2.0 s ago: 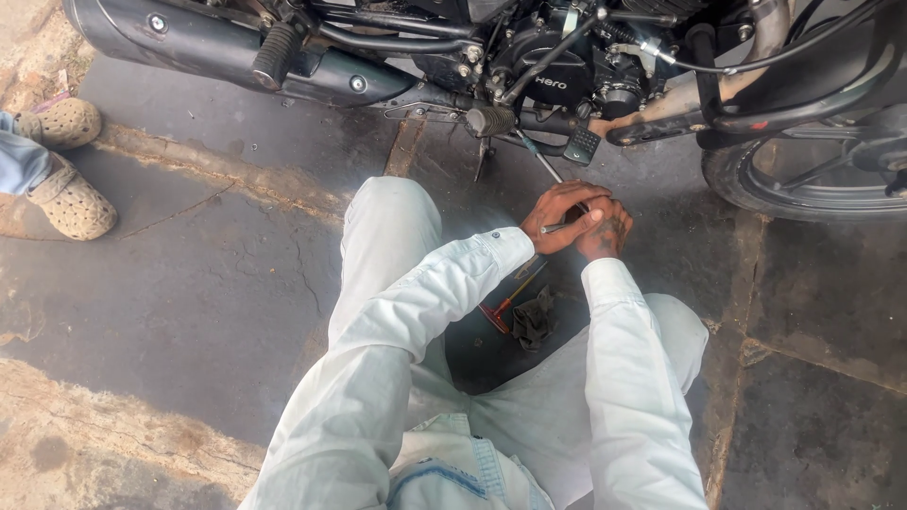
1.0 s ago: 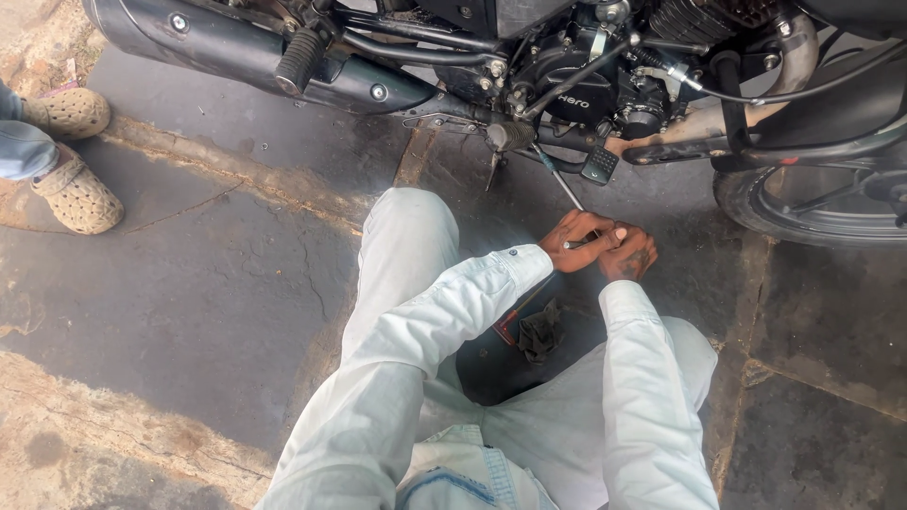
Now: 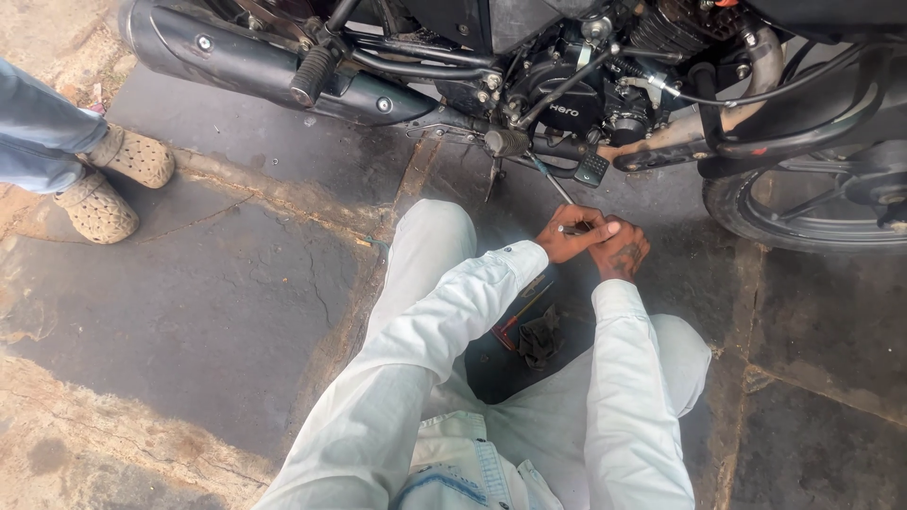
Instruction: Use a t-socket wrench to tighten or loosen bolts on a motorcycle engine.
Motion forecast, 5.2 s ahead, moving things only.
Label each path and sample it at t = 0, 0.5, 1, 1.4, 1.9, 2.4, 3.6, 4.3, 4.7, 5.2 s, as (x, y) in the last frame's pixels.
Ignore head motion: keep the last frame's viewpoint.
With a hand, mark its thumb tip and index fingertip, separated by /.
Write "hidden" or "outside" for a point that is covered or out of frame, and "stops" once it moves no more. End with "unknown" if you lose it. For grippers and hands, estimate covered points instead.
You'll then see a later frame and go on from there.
steel T-socket wrench with blue band: (561, 191) (559, 194) (556, 193) (555, 191) (558, 194) (565, 184) (574, 192) (559, 207) (577, 214) (564, 224)
left hand: (616, 229)/(606, 239) (620, 223)/(601, 238) (619, 205)/(608, 234) (621, 208)/(610, 231) (624, 216)/(609, 233) (635, 193)/(626, 217) (651, 213)/(630, 230) (646, 233)/(623, 226) (673, 250)/(647, 247) (643, 277)/(612, 294)
right hand: (588, 221)/(602, 232) (595, 214)/(602, 225) (586, 220)/(595, 235) (589, 217)/(596, 235) (588, 216)/(593, 236) (561, 225)/(570, 239) (577, 234)/(578, 243) (580, 222)/(583, 221) (587, 244)/(594, 240) (557, 269)/(576, 247)

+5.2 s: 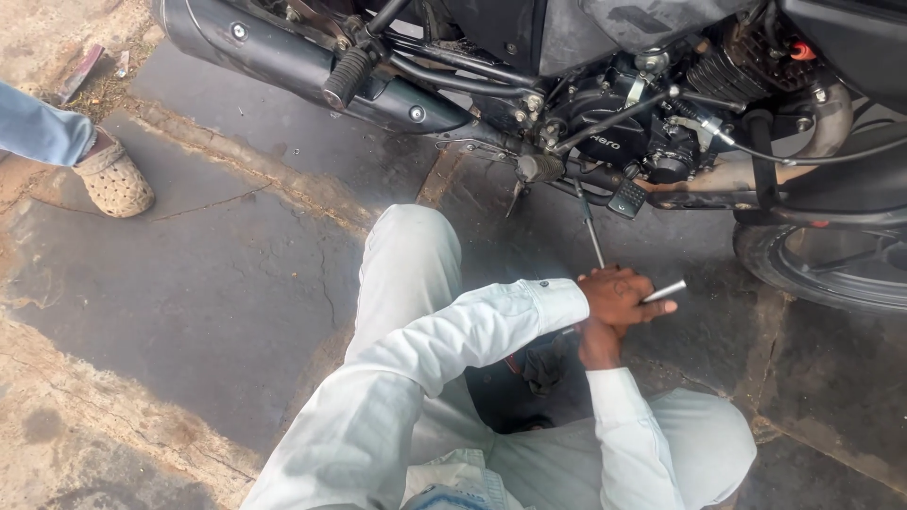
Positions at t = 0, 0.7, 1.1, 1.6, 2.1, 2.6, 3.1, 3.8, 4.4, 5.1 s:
steel T-socket wrench with blue band: (595, 245) (669, 263) (658, 217) (635, 208) (641, 223) (641, 204) (636, 197) (681, 201) (641, 286) (623, 244)
motorcycle brake pedal: (628, 200) (615, 195) (603, 208) (605, 215) (608, 218) (625, 204) stops
left hand: (671, 308)/(633, 319) (595, 257)/(614, 210) (583, 262)/(606, 218) (583, 261)/(606, 224) (584, 273)/(601, 235) (632, 242)/(619, 198) (645, 169)/(667, 186) (606, 283)/(602, 246) (570, 197)/(562, 160) (548, 196)/(545, 195)
right hand: (584, 289)/(603, 269) (675, 286)/(688, 294) (643, 224)/(661, 222) (638, 217)/(648, 212) (646, 223)/(651, 220) (630, 209)/(647, 196) (637, 213)/(646, 201) (662, 210)/(691, 201) (721, 327)/(668, 316) (692, 278)/(647, 267)

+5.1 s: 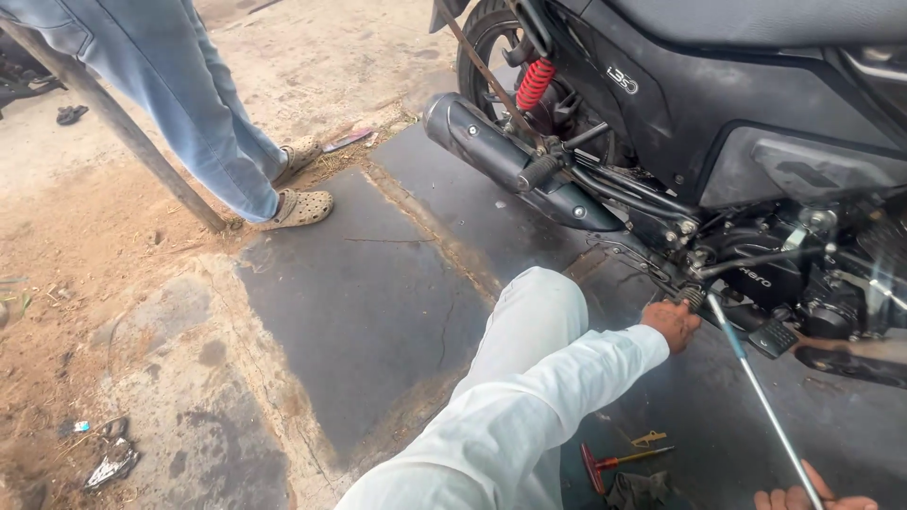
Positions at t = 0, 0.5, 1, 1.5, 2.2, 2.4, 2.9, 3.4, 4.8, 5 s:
steel T-socket wrench with blue band: (768, 411) (512, 235) (784, 361) (803, 443) (793, 444) (805, 450) (815, 441) (822, 438) (815, 441) (818, 433)
ribbed rubber rider footpeg: (689, 297) (696, 311) (704, 327) (678, 315) stops
left hand: (691, 329)/(688, 327) (680, 331)/(682, 329) (720, 359)/(710, 326) (819, 408)/(815, 387) (808, 449)/(809, 415) (808, 466)/(815, 428) (811, 470)/(814, 427) (806, 480)/(819, 438) outside outside
right hand: (857, 486)/(794, 449) (649, 305)/(636, 287) (888, 471)/(796, 424) outside/(781, 480) (773, 484)/(767, 459) (791, 491)/(783, 463) (803, 479)/(785, 454) (812, 481)/(793, 453) (768, 458)/(793, 447) (756, 449)/(783, 447)

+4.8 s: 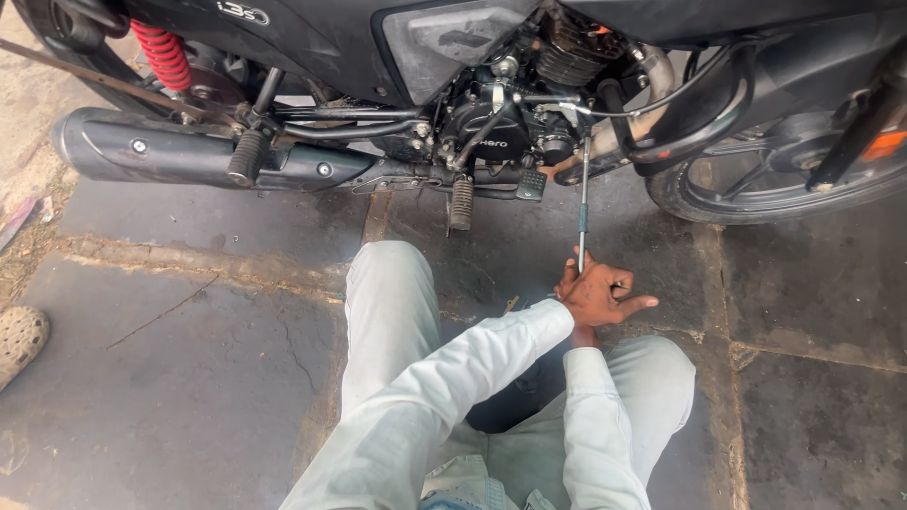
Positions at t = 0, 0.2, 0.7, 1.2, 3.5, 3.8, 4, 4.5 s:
steel T-socket wrench with blue band: (582, 234) (580, 228) (570, 227) (570, 226) (580, 216) (568, 221) (561, 218) (568, 211)
left hand: (652, 309)/(607, 306) (645, 293)/(598, 296) (571, 254)/(546, 281) (518, 256)/(511, 272) (582, 265)/(582, 269) (569, 262)/(571, 267) (566, 264)/(570, 266) (565, 254)/(572, 249)
right hand: (570, 266)/(580, 244) (560, 266)/(574, 250) (545, 262)/(550, 263) (559, 278)/(578, 241) unknown

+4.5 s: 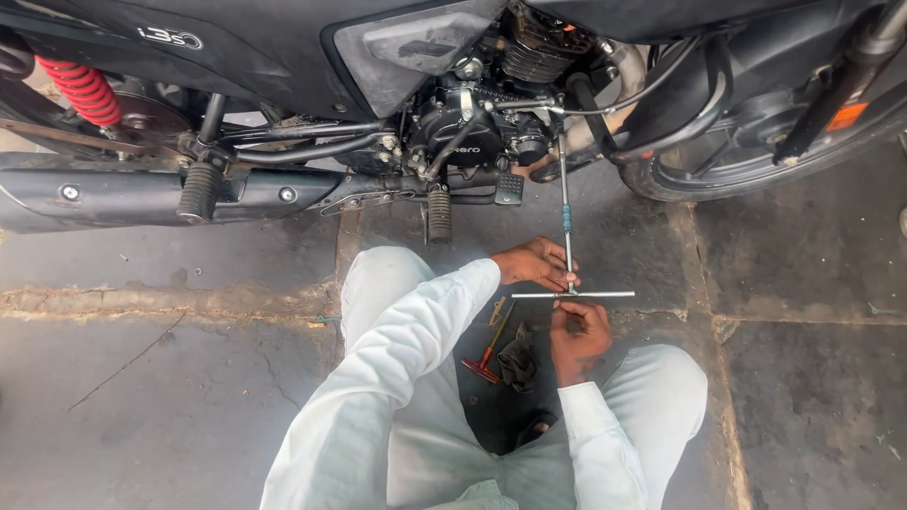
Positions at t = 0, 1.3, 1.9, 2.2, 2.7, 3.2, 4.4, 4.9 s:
right hand: (561, 306)/(564, 302) (568, 302)/(571, 300) (563, 302)/(567, 292) (563, 303)/(571, 299) (568, 303)/(583, 293) (559, 308)/(561, 294) (559, 307)/(563, 290) (566, 304)/(564, 302)

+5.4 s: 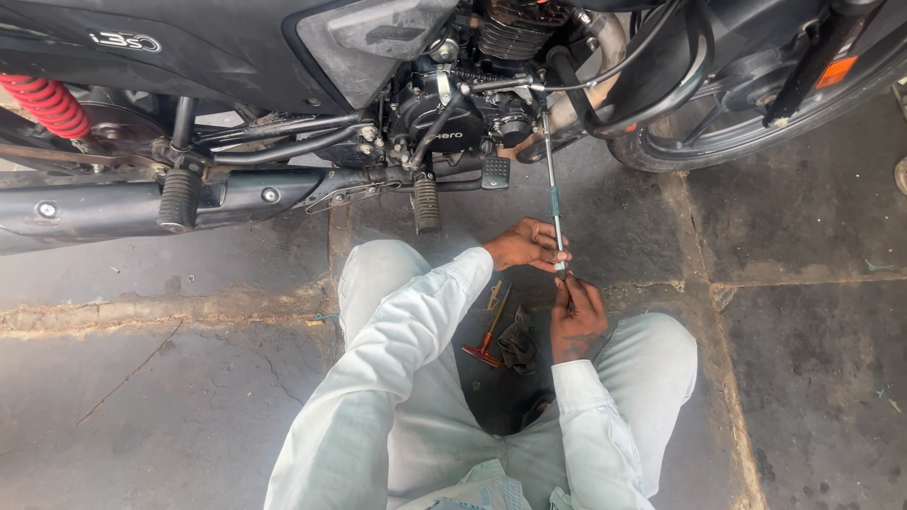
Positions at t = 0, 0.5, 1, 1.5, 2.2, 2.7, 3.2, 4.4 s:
steel T-socket wrench with blue band: (556, 210) (555, 211) (556, 211) (556, 208) (557, 203) (557, 208) (556, 209) (536, 216)
left hand: (562, 255)/(566, 244) (563, 258)/(565, 246) (562, 254)/(552, 214) (564, 249)/(562, 244) (568, 238)/(566, 227) (566, 240)/(551, 216) (568, 259)/(562, 262) (543, 256)/(544, 254)
right hand: (559, 281)/(567, 274) (570, 281)/(563, 282) (564, 280)/(568, 274) (558, 276)/(569, 267) (576, 274)/(561, 277) (562, 278)/(573, 273) (557, 283)/(562, 277) (578, 275)/(569, 271)

